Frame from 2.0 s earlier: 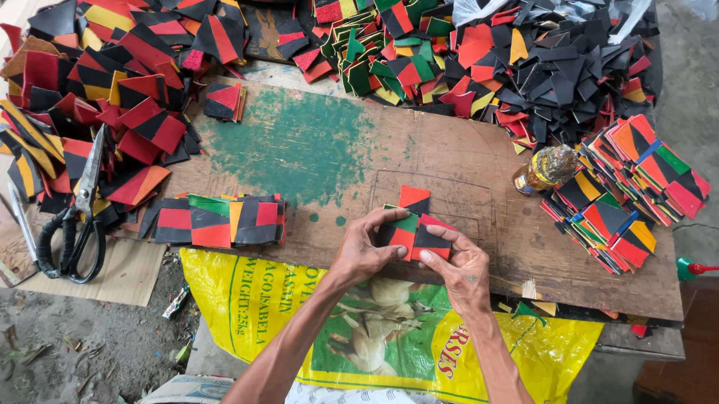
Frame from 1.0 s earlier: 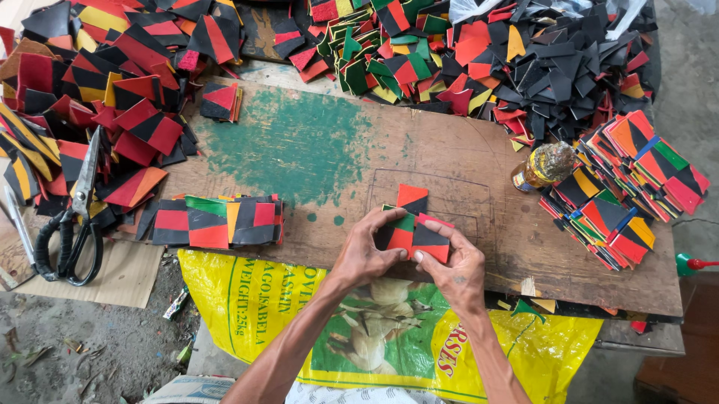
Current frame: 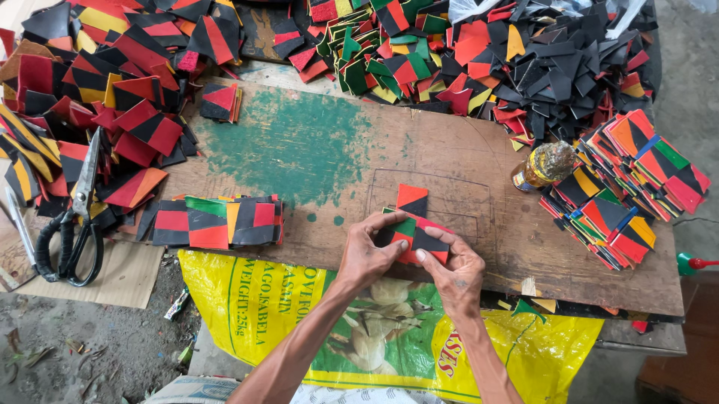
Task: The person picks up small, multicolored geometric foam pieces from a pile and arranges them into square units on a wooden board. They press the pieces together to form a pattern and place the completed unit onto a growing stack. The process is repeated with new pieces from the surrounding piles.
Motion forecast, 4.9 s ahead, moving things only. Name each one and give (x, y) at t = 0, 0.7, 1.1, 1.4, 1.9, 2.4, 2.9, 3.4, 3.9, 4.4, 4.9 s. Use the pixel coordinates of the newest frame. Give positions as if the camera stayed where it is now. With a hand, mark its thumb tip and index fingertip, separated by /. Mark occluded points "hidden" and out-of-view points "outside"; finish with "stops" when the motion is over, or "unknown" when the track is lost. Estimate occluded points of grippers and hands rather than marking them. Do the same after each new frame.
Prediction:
green, red and black patchwork panel: (412, 240) (413, 242) (414, 245) (413, 248) (414, 251) (415, 254) (413, 241) (413, 242) (424, 237) (462, 228) (464, 230)
orange square with black triangle: (412, 202) (412, 202) (412, 202) (412, 202) (412, 202) (412, 202) (412, 202) (412, 202) (412, 202) (419, 207) (383, 209)
left hand: (404, 245)/(404, 214) (406, 243)/(402, 223) (408, 245)/(406, 224) (410, 244)/(405, 224) (412, 238)/(401, 224) (416, 243)/(402, 229) (411, 243)/(401, 216) (413, 247)/(401, 224) (425, 252)/(412, 231) (410, 215)/(407, 184) (379, 222)/(382, 219)
right hand: (420, 252)/(427, 229) (421, 250)/(429, 231) (423, 250)/(431, 229) (424, 245)/(431, 231) (428, 245)/(433, 234) (427, 248)/(432, 237) (426, 245)/(435, 220) (424, 250)/(436, 230) (430, 252)/(442, 229) (452, 244)/(460, 233) (453, 245)/(458, 238)

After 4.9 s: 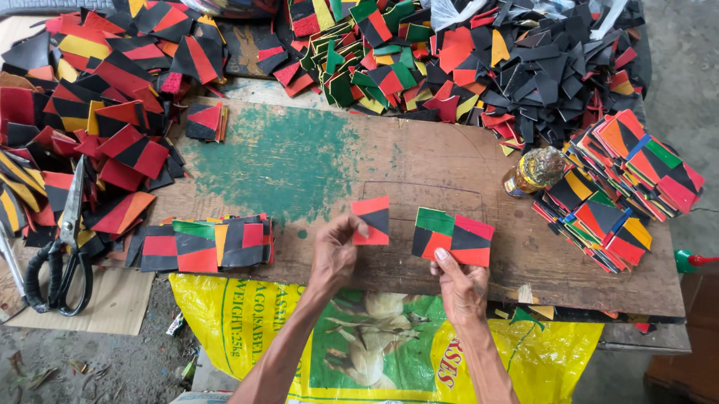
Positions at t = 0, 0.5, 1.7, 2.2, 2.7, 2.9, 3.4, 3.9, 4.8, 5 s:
green, red and black patchwork panel: (453, 237) (446, 236) (440, 235) stops
orange square with black triangle: (370, 221) (382, 231) stops
left hand: (368, 231)/(370, 229) (386, 245)/(388, 229) (385, 244)/(389, 222) (386, 244)/(389, 223) (386, 245)/(389, 223) (385, 245)/(389, 223) (386, 244)/(388, 222) (391, 247)/(390, 223) (395, 244)/(388, 224) (397, 242)/(387, 229)
right hand: (442, 253)/(447, 245) (429, 251)/(431, 238) (424, 248)/(427, 234) (424, 248)/(425, 235) (423, 248)/(426, 234) (423, 248)/(425, 234) (420, 249)/(425, 234) (410, 251)/(428, 233) (409, 252)/(425, 234) (407, 255)/(422, 237)

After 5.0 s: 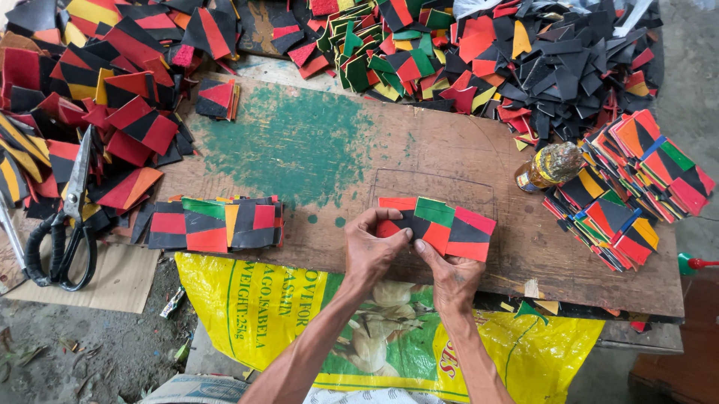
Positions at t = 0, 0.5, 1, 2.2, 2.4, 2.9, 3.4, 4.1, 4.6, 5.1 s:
green, red and black patchwork panel: (452, 230) (452, 247) (451, 250) (445, 252) (444, 251) (442, 252) (442, 253) (440, 250) (432, 255) (436, 213)
orange square with black triangle: (395, 220) (403, 232) (402, 235) (397, 240) (396, 240) (396, 241) (394, 243) (395, 236) (391, 238) (384, 217)
left hand: (408, 231)/(398, 217) (415, 252)/(413, 216) (410, 243)/(409, 219) (410, 236)/(403, 215) (411, 231)/(402, 215) (411, 232)/(401, 217) (409, 227)/(397, 211) (407, 234)/(394, 206) (406, 240)/(396, 220) (387, 217)/(387, 200)
right hand: (419, 245)/(435, 228) (436, 247)/(436, 200) (431, 249)/(431, 204) (426, 243)/(429, 210) (426, 241)/(428, 210) (424, 240)/(428, 206) (424, 239)/(425, 207) (423, 239)/(425, 204) (412, 252)/(411, 211) (442, 261)/(426, 250)

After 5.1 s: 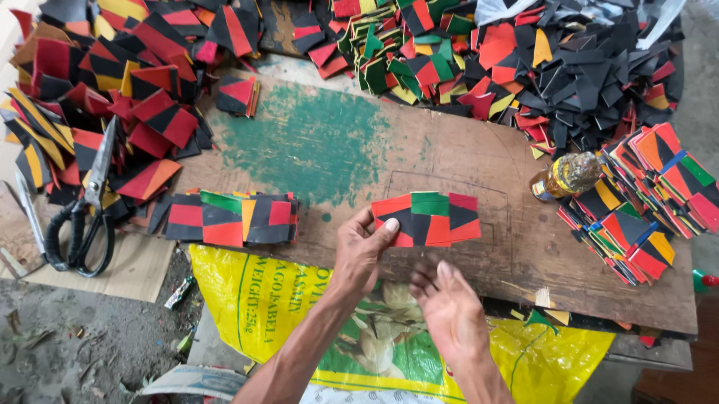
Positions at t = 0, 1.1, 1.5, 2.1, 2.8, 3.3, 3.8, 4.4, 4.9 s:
green, red and black patchwork panel: (444, 219) (465, 237) (461, 233) (464, 232) (455, 240) (447, 239) (269, 247) (241, 240) (260, 215)
orange square with black triangle: (392, 221) (404, 232) (403, 231) (399, 234) (398, 241) (395, 270) (199, 260) (175, 248) (200, 215)
left hand: (395, 221)/(396, 205) (409, 250)/(408, 218) (409, 253)/(406, 218) (410, 246)/(390, 193) (402, 249)/(400, 220) (401, 246)/(386, 228) (229, 225)/(218, 205) (217, 268)/(195, 213) (232, 83)/(234, 45)
right hand: (448, 266)/(433, 255) (431, 253)/(430, 244) (429, 253)/(423, 251) (423, 255)/(417, 260) (419, 252)/(422, 242) (419, 256)/(423, 237) (378, 252)/(383, 220) (260, 267)/(252, 220) (381, 228)/(392, 200)

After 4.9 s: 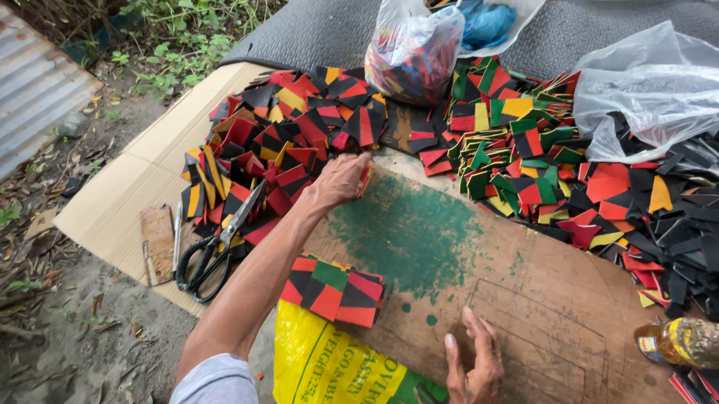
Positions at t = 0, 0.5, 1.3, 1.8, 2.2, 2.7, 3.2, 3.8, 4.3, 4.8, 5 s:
black square with red triangle: (357, 177) (401, 213) (511, 303) (509, 300) (520, 302) (547, 303) (566, 368) (572, 369) (540, 381) (524, 382) (525, 380)
narrow red foam wedge: hidden hidden hidden (497, 296) (511, 302) (520, 303) (525, 309) (511, 307) (492, 362) (498, 369) (498, 369)
yellow, black and brown square: hidden hidden (510, 314) (498, 294) (504, 296) (512, 297) (511, 304) (510, 312) stops
left hand: (360, 177)/(371, 152) (361, 172)/(363, 169) (506, 283)/(506, 249) (484, 295)/(497, 276) (494, 308)/(516, 286) (514, 321)/(512, 287) (520, 327)/(514, 308) (511, 320)/(503, 313) (491, 363)/(491, 336) (488, 372)/(500, 349) (490, 371)/(498, 343)
right hand: (452, 336)/(470, 311) (462, 328)/(475, 304) (546, 359)/(552, 347) (505, 320)/(517, 294) (525, 313)/(527, 296) (555, 313)/(565, 299) (569, 380)/(571, 370) (572, 377)/(578, 370) (537, 385)/(548, 378) (522, 381)/(534, 372) (520, 381)/(532, 370)

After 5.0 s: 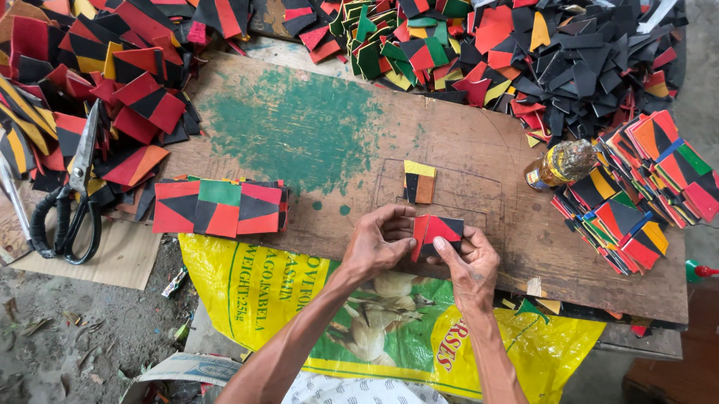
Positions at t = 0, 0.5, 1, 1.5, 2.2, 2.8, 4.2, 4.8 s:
narrow red foam wedge: (419, 237) (420, 236) (405, 212) (424, 230) stops
left hand: (412, 241)/(415, 214) (413, 241)/(414, 209) (403, 223)/(400, 214) (417, 241)/(416, 220) (413, 250)/(423, 222) (413, 252)/(424, 224) (417, 248)/(426, 223) (417, 243)/(424, 224)

